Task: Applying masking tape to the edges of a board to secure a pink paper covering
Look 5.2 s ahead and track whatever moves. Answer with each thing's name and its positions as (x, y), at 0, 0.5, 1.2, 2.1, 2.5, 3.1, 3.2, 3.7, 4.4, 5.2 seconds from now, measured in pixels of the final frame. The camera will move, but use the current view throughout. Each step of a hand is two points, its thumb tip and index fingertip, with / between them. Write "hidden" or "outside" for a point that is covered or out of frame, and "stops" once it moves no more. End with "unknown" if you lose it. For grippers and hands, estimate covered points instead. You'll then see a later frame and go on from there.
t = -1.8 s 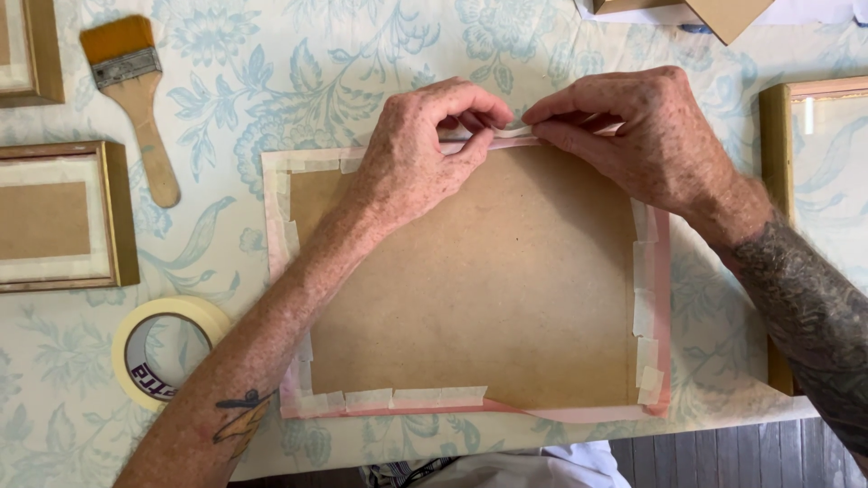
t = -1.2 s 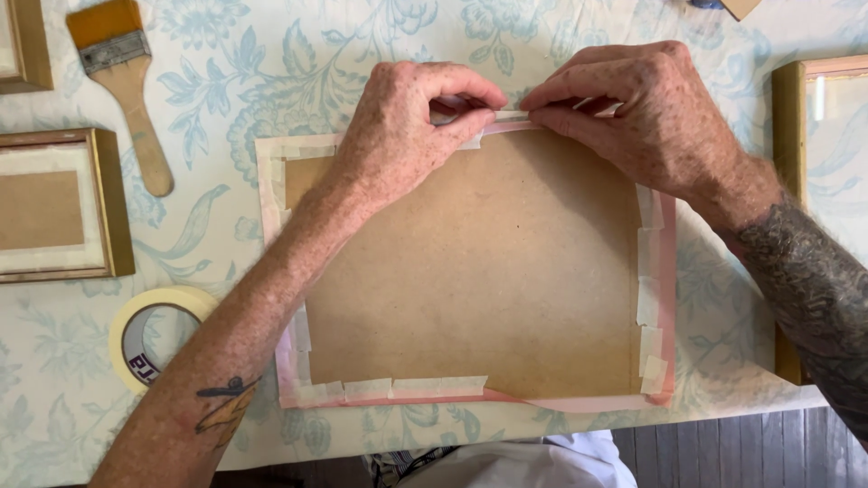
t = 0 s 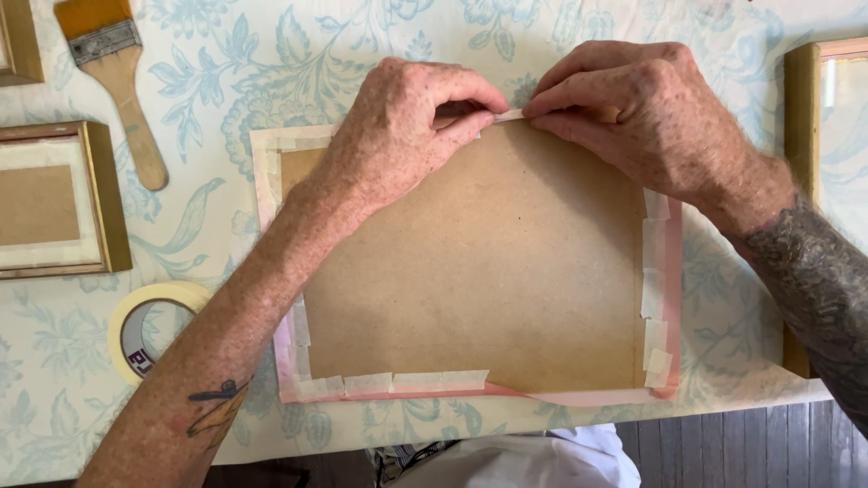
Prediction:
left hand: (489, 114)/(503, 108) (480, 135)/(505, 100) (488, 132)/(496, 112) (503, 121)/(498, 112) (504, 119)/(496, 109) (498, 118)/(499, 114) (497, 118)/(500, 115) (501, 121)/(497, 125) (497, 128)/(502, 126) (506, 198)/(499, 126)
right hand: (537, 114)/(531, 113) (538, 118)/(531, 115) (540, 123)/(530, 112) (532, 123)/(525, 104) (532, 112)/(534, 98) (543, 117)/(523, 102) (542, 117)/(523, 106) (545, 129)/(523, 110) (557, 137)/(529, 119) (559, 183)/(527, 115)

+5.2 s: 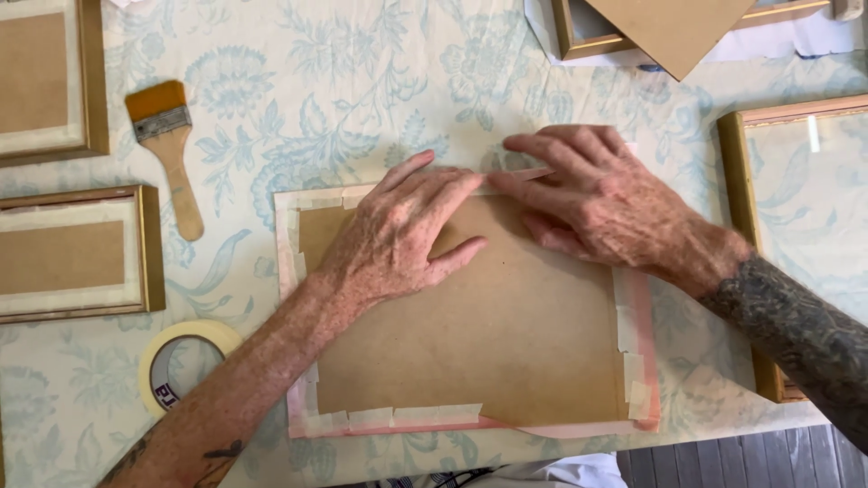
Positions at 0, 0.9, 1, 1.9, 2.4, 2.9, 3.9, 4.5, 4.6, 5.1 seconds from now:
roll of masking tape: (191, 370) (191, 370) (182, 375) (189, 401) (193, 404) (186, 401) (172, 395) stops
strip of masking tape: hidden hidden hidden (228, 385) (269, 382) (206, 443) outside (507, 439) (506, 435) (514, 403)
left hand: (483, 241)/(473, 183) (245, 421)/(211, 380) (241, 408)/(214, 372) (239, 420)/(217, 376) (250, 405)/(267, 385) (207, 447)/(223, 430) outside (458, 469)/(483, 452) (462, 454)/(485, 427) (489, 417)/(508, 369)
right hand: (528, 228)/(496, 173) (319, 419)/(307, 377) (297, 421)/(281, 381) (229, 399)/(236, 374) (258, 403)/(263, 345) outside/(194, 445) outside/(517, 483) (531, 440)/(531, 423) (532, 436)/(531, 421) (530, 423)/(537, 409)

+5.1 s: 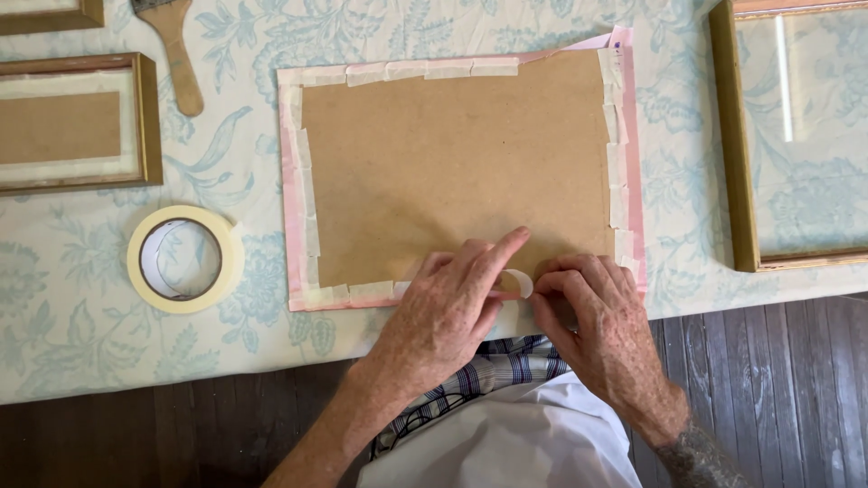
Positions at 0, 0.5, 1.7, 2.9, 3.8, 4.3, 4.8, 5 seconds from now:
strip of masking tape: (519, 281) (528, 281) (517, 292) (500, 314) (491, 292) (496, 292) stops
left hand: (494, 301)/(519, 233) (497, 296)/(530, 217) (501, 314)/(508, 304) (468, 318)/(493, 271) (483, 302)/(488, 279) (482, 295)/(485, 264) (482, 291)/(487, 260) (482, 288)/(489, 257)
right hand: (534, 302)/(540, 288) (520, 309)/(526, 288) (519, 298)/(532, 298) (503, 332)/(499, 321) (510, 304)/(499, 284) (514, 296)/(522, 277) stops

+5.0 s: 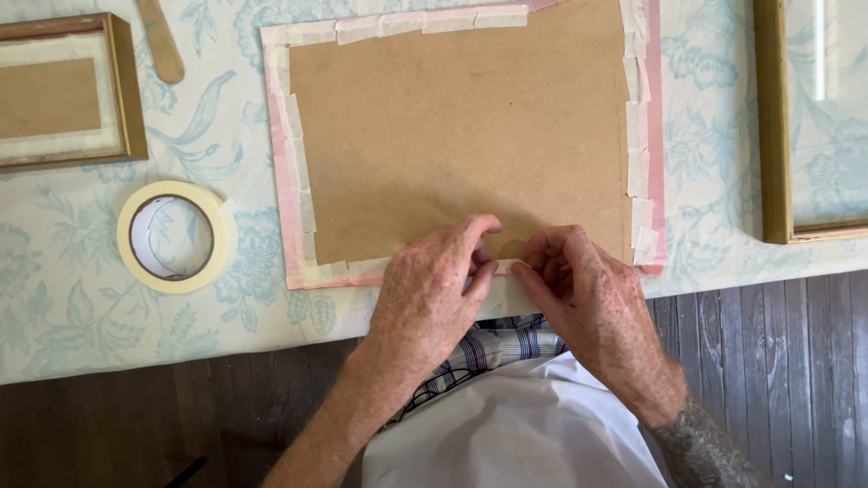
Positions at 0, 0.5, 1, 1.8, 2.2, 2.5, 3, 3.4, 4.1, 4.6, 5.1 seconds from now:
left hand: (488, 266)/(496, 233) (487, 269)/(498, 221) (492, 267)/(497, 216) (492, 273)/(489, 229) (499, 276)/(499, 254) (502, 268)/(498, 261) (504, 268)/(488, 262) (504, 268)/(483, 261) (506, 266)/(495, 262) (512, 267)/(492, 256) (527, 326)/(508, 276)

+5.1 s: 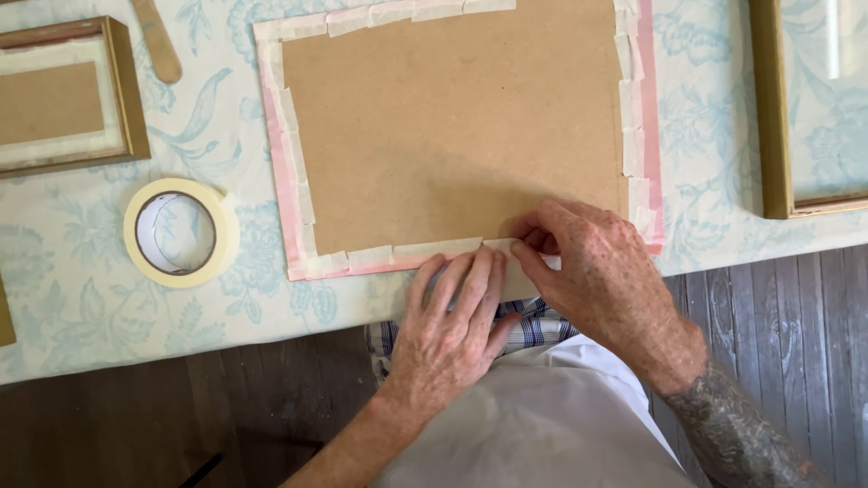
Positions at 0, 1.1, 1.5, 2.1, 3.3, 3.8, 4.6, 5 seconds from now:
brown board covered in pink paper: (460, 125) (460, 125) (460, 125) (460, 125) (460, 125) (460, 125) (460, 125) (456, 145)
strip of masking tape: (502, 247) (503, 246) (503, 245) (520, 247) (504, 252) stops
left hand: (519, 309)/(498, 259) (541, 316)/(501, 250) (548, 320)/(501, 248) (545, 309)/(503, 239) (498, 303)/(487, 260) (502, 307)/(483, 263) (330, 302)/(286, 265) (277, 300)/(251, 274)
right hand: (523, 250)/(511, 242) (520, 248)/(519, 243) (523, 248)/(522, 245) (550, 218)/(557, 215) (538, 287)/(516, 249) (529, 291)/(497, 246) (685, 251)/(687, 182) (733, 239)/(718, 197)

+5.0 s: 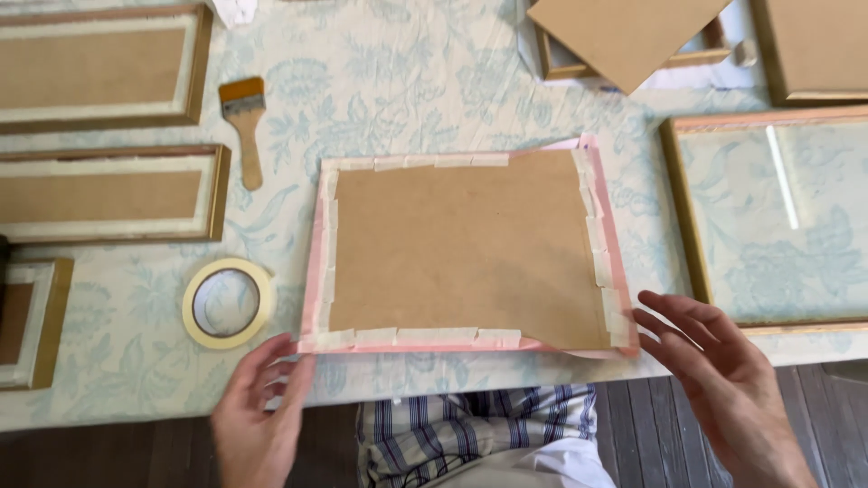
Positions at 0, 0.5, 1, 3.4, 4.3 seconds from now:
brown board covered in pink paper: (462, 249) (459, 101) (458, 39) (459, 253) (460, 250)
left hand: (305, 359)/(286, 336) (207, 113)/(168, 66) outside (323, 371)/(288, 345) (344, 381)/(308, 338)
right hand: (668, 338)/(657, 306) (757, 117)/(779, 36) outside (622, 402)/(643, 336) (635, 389)/(626, 367)

